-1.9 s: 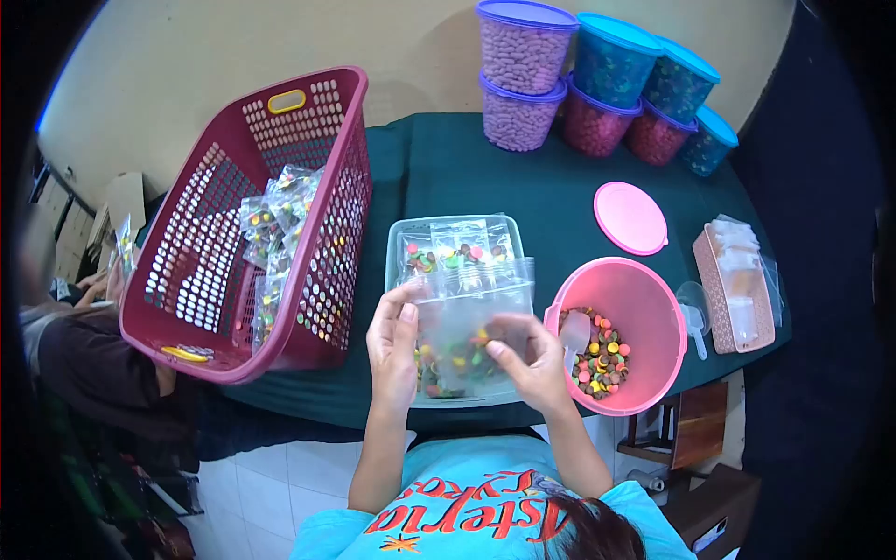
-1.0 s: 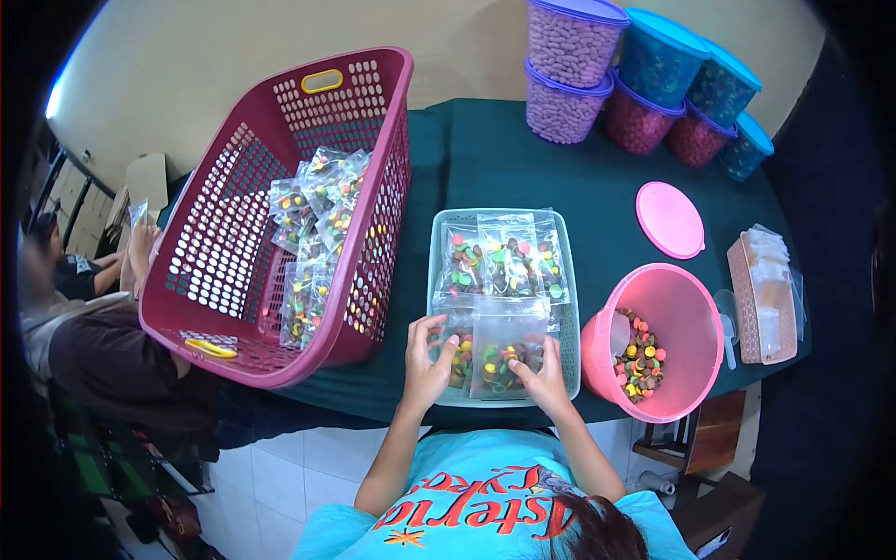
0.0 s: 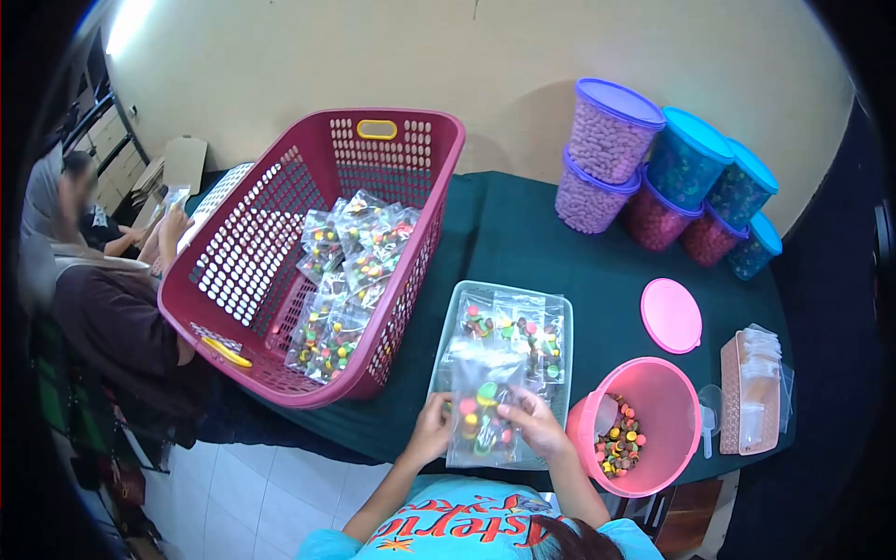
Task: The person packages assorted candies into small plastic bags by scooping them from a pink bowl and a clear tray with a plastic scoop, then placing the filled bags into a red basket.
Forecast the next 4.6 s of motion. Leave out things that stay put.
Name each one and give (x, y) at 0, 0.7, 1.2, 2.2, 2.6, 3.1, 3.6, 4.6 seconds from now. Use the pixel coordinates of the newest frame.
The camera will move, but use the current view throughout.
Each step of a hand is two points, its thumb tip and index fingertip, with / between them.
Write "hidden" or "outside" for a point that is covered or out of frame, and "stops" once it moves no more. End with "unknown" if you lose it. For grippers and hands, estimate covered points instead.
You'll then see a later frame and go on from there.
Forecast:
clear zip bag of colorful candies: (486, 409) (528, 413) (494, 418) (482, 418) (499, 424) (473, 417) (458, 410) hidden
clear zip bag of colorful candies: (447, 392) (472, 405) (453, 395) (467, 386) (473, 400) (470, 393) (460, 387) (460, 387)
left hand: (460, 415)/(454, 396) (470, 410)/(467, 408) (450, 387)/(423, 361) (442, 380)/(446, 374) (452, 382)/(457, 384) (443, 384)/(453, 381) (427, 380)/(427, 363) (727, 465)/(720, 454)
right hand: (497, 410)/(491, 397) (531, 429)/(533, 414) (489, 428)/(500, 411) (481, 429)/(500, 412) (495, 440)/(507, 425) (476, 430)/(496, 403) (468, 426)/(491, 410) (763, 435)/(765, 431)

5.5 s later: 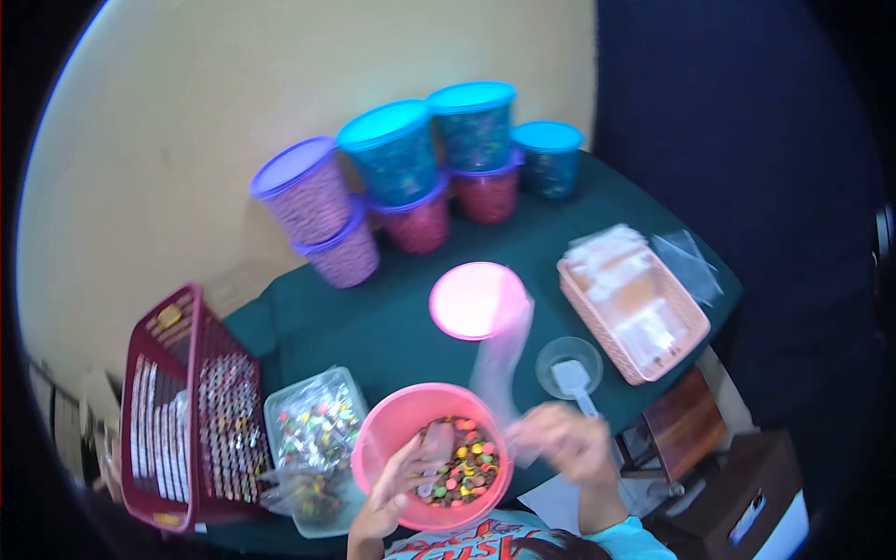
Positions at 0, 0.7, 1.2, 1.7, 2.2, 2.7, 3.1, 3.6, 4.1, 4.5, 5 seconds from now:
clear zip bag: (500, 371) (310, 481) (253, 477) (263, 457) (257, 480) (272, 510) (279, 502) (279, 502) (267, 501) (297, 504) (296, 485)
translucent plastic scoop: (435, 451) (435, 451) (435, 451) (435, 451) (435, 451) (429, 449) (441, 440) (385, 531) (357, 537) (330, 508) (357, 484)
left hand: (401, 495)/(417, 440) (287, 499)/(349, 472) (231, 492)/(274, 463) (271, 493)/(286, 468) (261, 501)/(267, 473) (276, 533)/(280, 501) (278, 525)/(289, 493) (258, 524)/(284, 489) (267, 529)/(283, 494) (307, 522)/(318, 489) (273, 539)/(281, 483)
right hand: (543, 445)/(526, 442) (364, 537)/(345, 531) (284, 521)/(268, 516) (297, 520)/(286, 520) (366, 490)/(354, 481) (437, 497)/(421, 487) (450, 453)/(446, 445) outside outside outside/(366, 559) (405, 526)/(411, 527)

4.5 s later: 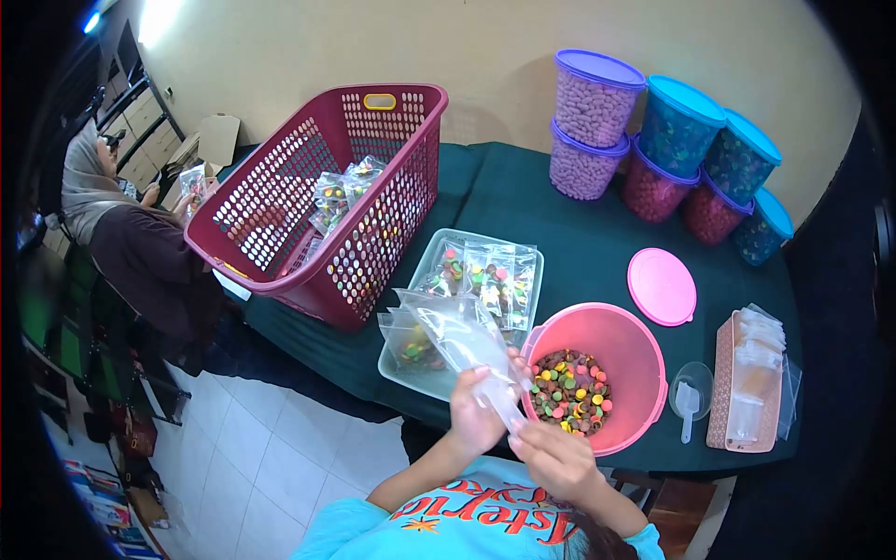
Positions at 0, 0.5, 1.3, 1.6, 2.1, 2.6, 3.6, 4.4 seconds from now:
clear zip bag: (459, 343) (492, 325) (514, 403) (516, 403) (508, 395) (489, 385) (467, 382) (500, 332)
translucent plastic scoop: (483, 367) (526, 360) (557, 417) (551, 421) (541, 411) (525, 406) (582, 368) (566, 363)
left hand: (480, 369)/(506, 342) (437, 368)/(473, 313) (470, 402)/(414, 316) (537, 450)/(553, 376) (524, 436)/(537, 377) (487, 424)/(514, 375) (457, 389)/(469, 350) (496, 374)/(512, 305)
right hand: (521, 455)/(516, 442) (577, 426)/(585, 430) (638, 419)/(646, 418) (626, 420)/(630, 418) (609, 414)/(612, 412) (603, 430)/(610, 432) (597, 371)/(598, 364) (570, 372)/(572, 363)

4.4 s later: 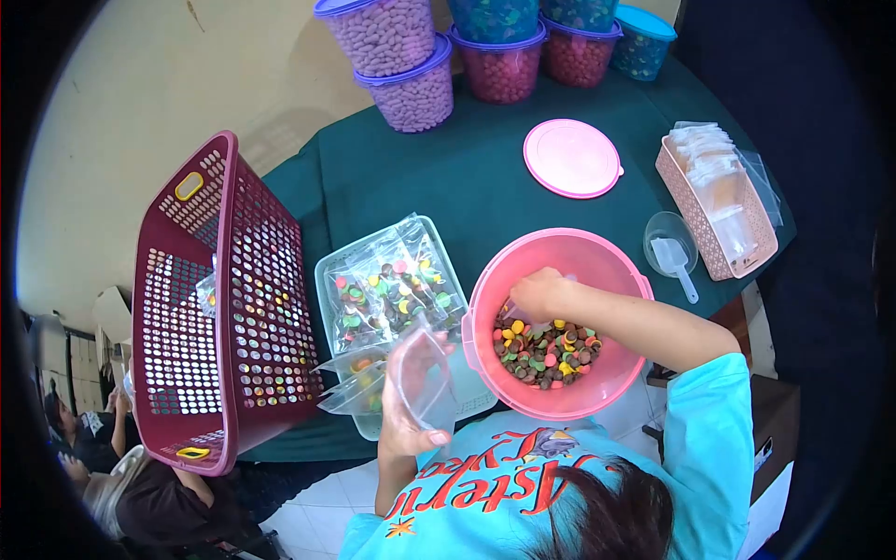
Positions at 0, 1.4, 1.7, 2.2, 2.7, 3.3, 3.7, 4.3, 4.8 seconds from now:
clear zip bag: (423, 381) (454, 411) (457, 410) (472, 413) (462, 402) (399, 396) (415, 402) (430, 412) (501, 422)
translucent plastic scoop: (524, 311) (544, 325) (527, 345) (524, 358) (508, 346) (544, 319) (521, 315) (527, 344) (549, 332)
left hand: (448, 439)/(417, 330) (491, 435)/(451, 366) (505, 429)/(459, 362) (525, 415)/(471, 361) (515, 414)/(456, 356) (379, 403)/(413, 331) (353, 400)/(421, 351) (364, 397)/(425, 362) (460, 396)/(512, 379)
right hand: (534, 319)/(530, 307) (582, 298)/(558, 290) (566, 313)/(538, 303) (552, 323)/(537, 302) (538, 315)/(515, 298) (567, 307)/(566, 292) (538, 306)/(535, 297) (547, 322)/(520, 321) (592, 306)/(563, 290)

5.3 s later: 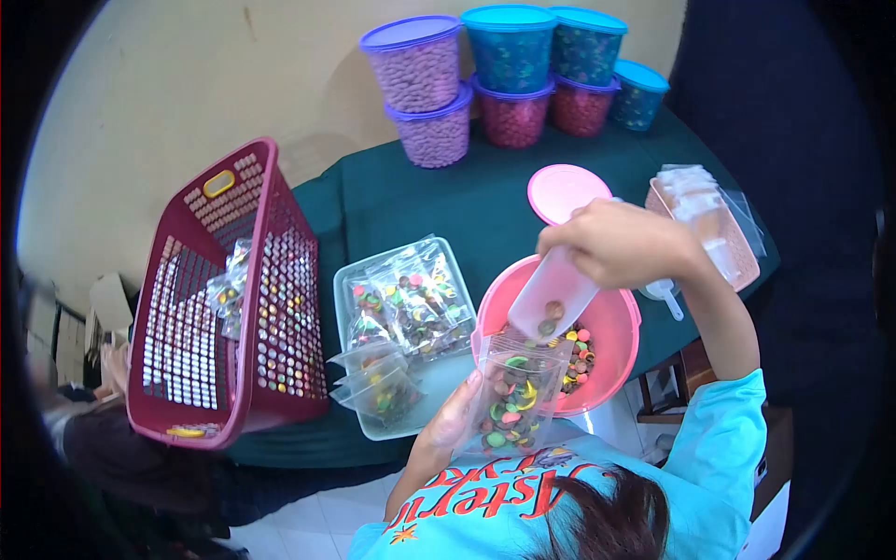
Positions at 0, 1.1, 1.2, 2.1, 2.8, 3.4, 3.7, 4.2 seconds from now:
clear zip bag: (515, 396) (510, 369) (513, 378) (503, 405) (493, 404) (502, 406) (495, 418) (468, 442)
translucent plastic scoop: (554, 297) hidden hidden (521, 351) stops
left hand: (473, 371)/(513, 359) (470, 346)/(495, 324) (477, 350)/(492, 332) (471, 387)/(477, 382) (479, 380)/(481, 373) (488, 395)/(494, 386) (496, 410)/(499, 401) (448, 450)/(450, 440)
right hand: (588, 259)/(551, 255) (542, 351)/(526, 325) (544, 347)/(529, 324) (529, 366)/(522, 370) (509, 378)/(508, 372) (503, 395)/(512, 379) (495, 402)/(498, 379) (498, 441)/(502, 437)

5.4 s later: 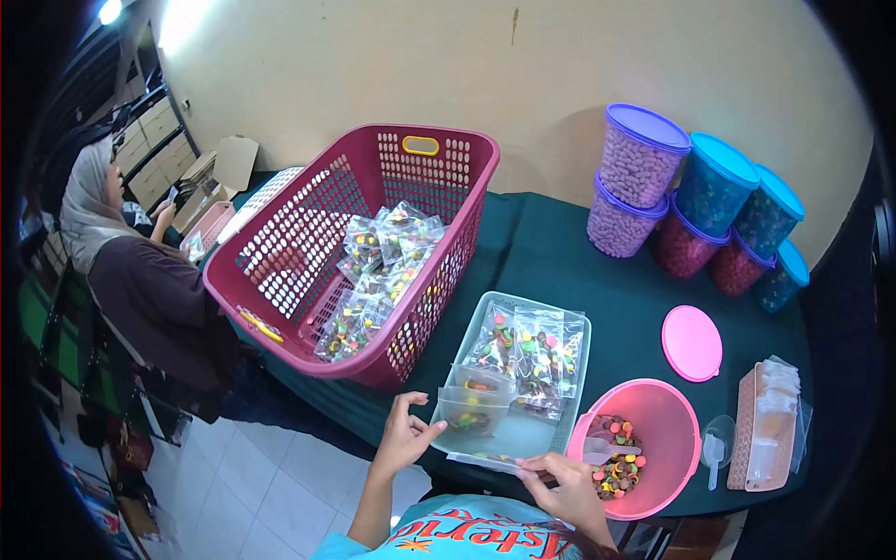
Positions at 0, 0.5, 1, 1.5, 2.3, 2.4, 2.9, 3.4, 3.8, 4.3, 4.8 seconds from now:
clear zip bag: (487, 466) (455, 418) (472, 427) (457, 416) (471, 420) (476, 424) (621, 471) hidden hidden hidden hidden
empty clear zip bag: (762, 459) (762, 459) (762, 459) (762, 459) (762, 459) (762, 459) (762, 459) (762, 459) (762, 459) (764, 461) (820, 411)
left hand: (442, 426)/(422, 401) (443, 412)/(443, 398) (443, 409)/(445, 405) (439, 403)/(440, 398) (427, 417)/(429, 422) (430, 419)/(432, 426) (634, 491)/(643, 485) (760, 469)/(762, 470) (745, 472)/(757, 460) (743, 468)/(742, 468) (812, 440)/(810, 428)
right hand: (522, 476)/(526, 468) (489, 445)/(494, 440) (477, 449)/(482, 430) (478, 442)/(481, 424) (487, 440)/(491, 439) (487, 442)/(491, 437) (514, 500)/(530, 471) (751, 508)/(750, 504) (753, 483)/(757, 480) (748, 483)/(752, 479) (787, 454)/(800, 455)

